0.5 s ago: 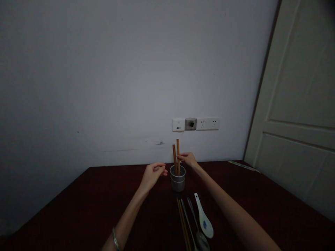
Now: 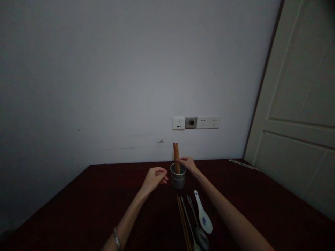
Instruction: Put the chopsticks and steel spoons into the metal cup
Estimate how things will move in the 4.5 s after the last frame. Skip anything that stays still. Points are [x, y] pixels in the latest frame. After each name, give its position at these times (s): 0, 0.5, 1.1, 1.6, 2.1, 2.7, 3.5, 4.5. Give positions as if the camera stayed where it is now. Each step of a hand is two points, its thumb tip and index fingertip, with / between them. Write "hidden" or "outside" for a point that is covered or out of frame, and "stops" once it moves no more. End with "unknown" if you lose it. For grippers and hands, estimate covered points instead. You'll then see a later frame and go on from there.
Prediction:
pair of wooden chopsticks: [184, 222] [184, 222] [184, 222] [191, 248] [185, 242] [191, 214] [197, 221] [197, 222]
left hand: [167, 172]/[168, 174] [174, 202]/[173, 207] [182, 212]/[178, 211] [184, 210]/[181, 207] [182, 202]/[178, 200] [185, 183]/[181, 185] [188, 180]/[186, 180] [189, 183]/[188, 183]
right hand: [176, 160]/[177, 161] [177, 161]/[178, 160] [196, 174]/[196, 172] [221, 201]/[216, 196] [207, 209]/[201, 204] [190, 206]/[184, 197] [190, 204]/[183, 201] [191, 205]/[190, 212]

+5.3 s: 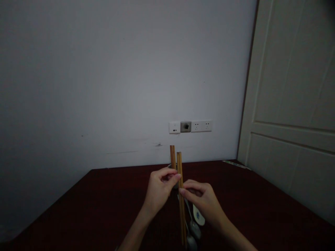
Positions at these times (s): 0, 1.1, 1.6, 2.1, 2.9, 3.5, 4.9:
pair of wooden chopsticks: [182, 197] [176, 159] stops
long thin steel spoon: [188, 233] [188, 233] [188, 233] [188, 233] [188, 233] [187, 224] [178, 179]
left hand: [180, 174]/[180, 176] [164, 161]/[165, 163] [166, 162]/[167, 164] [168, 165]/[170, 166] [178, 204]/[183, 203] [183, 217]/[184, 216] [179, 184]/[179, 183]
right hand: [180, 191]/[180, 195] [177, 158]/[176, 159] [176, 162]/[176, 162] [176, 163]/[176, 163] [199, 179]/[198, 177] [217, 209]/[213, 207] [183, 173]/[181, 173]

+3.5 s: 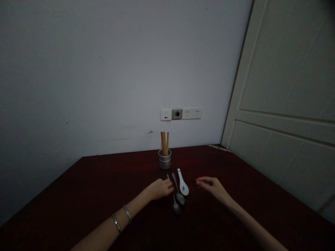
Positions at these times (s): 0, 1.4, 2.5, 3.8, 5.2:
long thin steel spoon: [173, 196] [166, 160] [163, 138] [161, 151] [161, 148]
left hand: [170, 191]/[171, 190] [167, 164]/[168, 164] [154, 149]/[155, 149] [162, 156]/[162, 153] [174, 190]/[176, 188]
right hand: [198, 182]/[196, 181] [171, 155]/[169, 155] [162, 131]/[162, 133] [160, 148]/[160, 148] [201, 181]/[200, 178]

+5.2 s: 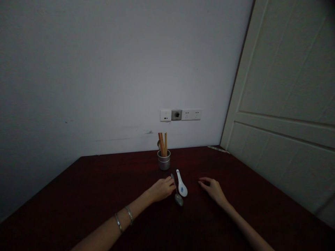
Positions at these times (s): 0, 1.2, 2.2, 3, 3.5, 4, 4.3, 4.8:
wide steel spoon: [176, 191] [174, 188] [167, 175] [163, 149] stops
left hand: [173, 191]/[174, 189] [170, 185]/[172, 185] [170, 174]/[169, 174] [157, 165]/[157, 168] [160, 168]/[160, 171] [168, 179]/[172, 174] [178, 176]/[183, 175] [179, 178]/[181, 179]
right hand: [200, 182]/[198, 180] [201, 181]/[198, 179] [172, 158]/[170, 159] [164, 139]/[164, 141] [164, 145]/[162, 147] [172, 147]/[171, 146] [189, 164]/[187, 164] [201, 180]/[198, 180]

